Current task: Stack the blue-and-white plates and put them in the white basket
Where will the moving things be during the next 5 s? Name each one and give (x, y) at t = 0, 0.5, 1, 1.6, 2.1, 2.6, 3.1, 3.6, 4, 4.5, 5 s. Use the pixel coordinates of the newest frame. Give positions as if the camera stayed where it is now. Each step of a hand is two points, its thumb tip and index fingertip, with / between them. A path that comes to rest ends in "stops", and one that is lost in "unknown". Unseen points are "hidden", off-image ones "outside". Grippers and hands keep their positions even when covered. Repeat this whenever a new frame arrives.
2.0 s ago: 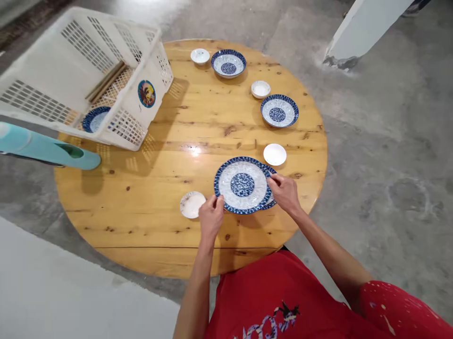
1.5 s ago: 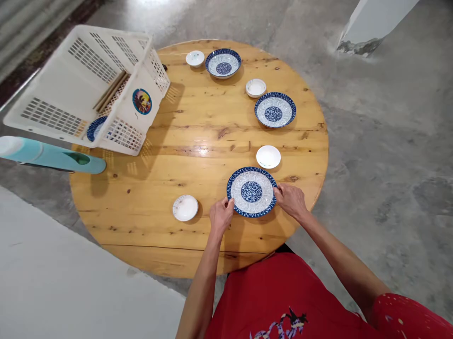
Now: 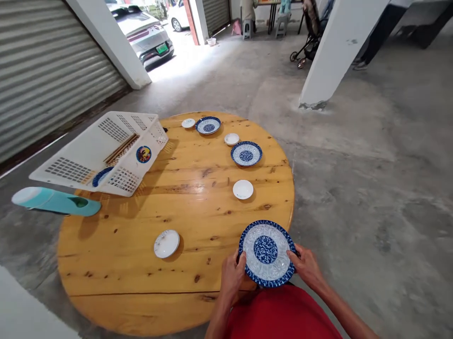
blue-and-white plate: (267, 252) (300, 249) (359, 196) (317, 159) (266, 144) (248, 148) (246, 150) (245, 152) (248, 149) (270, 131) (279, 97)
left hand: (245, 252)/(248, 259) (276, 241)/(276, 250) (333, 196)/(332, 203) (304, 164)/(306, 172) (258, 154)/(262, 159) (245, 159)/(249, 162) (243, 160)/(245, 165) (243, 160)/(242, 165) (245, 156)/(247, 161) (263, 136)/(264, 140) (274, 103)/(275, 106)
right hand: (288, 251)/(286, 257) (322, 256)/(317, 259) (378, 197)/(378, 205) (330, 154)/(331, 161) (274, 135)/(280, 138) (254, 138)/(259, 140) (250, 140)/(252, 141) (250, 142)/(252, 143) (253, 141)/(258, 141) (274, 122)/(278, 127) (283, 90)/(287, 93)

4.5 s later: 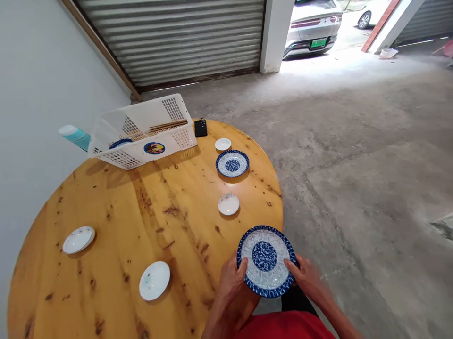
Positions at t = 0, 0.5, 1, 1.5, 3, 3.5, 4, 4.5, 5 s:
blue-and-white plate: (266, 260) (354, 227) (319, 185) (270, 158) (233, 163) (231, 161) (236, 161) (252, 158) (258, 147)
left hand: (245, 258)/(248, 259) (329, 229)/(329, 232) (302, 189)/(301, 193) (260, 166)/(261, 170) unknown
right hand: (286, 259)/(287, 268) (376, 225)/(384, 236) (334, 181)/(341, 189) (281, 151)/(287, 154) (235, 151)/(237, 152) (235, 150)/(237, 150) (238, 151)/(239, 154) (248, 143)/(248, 147) (256, 135)/(255, 140)

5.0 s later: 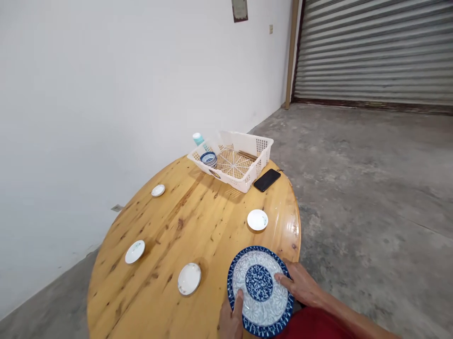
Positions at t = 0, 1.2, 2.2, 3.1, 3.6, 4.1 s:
blue-and-white plate: (260, 289) (304, 168) (235, 157) (238, 168) (239, 169) (239, 163)
right hand: (277, 274)/(275, 272) (312, 158)/(317, 164) (240, 153)/(240, 152) (242, 163)/(243, 162) (244, 164)/(245, 162) (239, 154)/(240, 155)

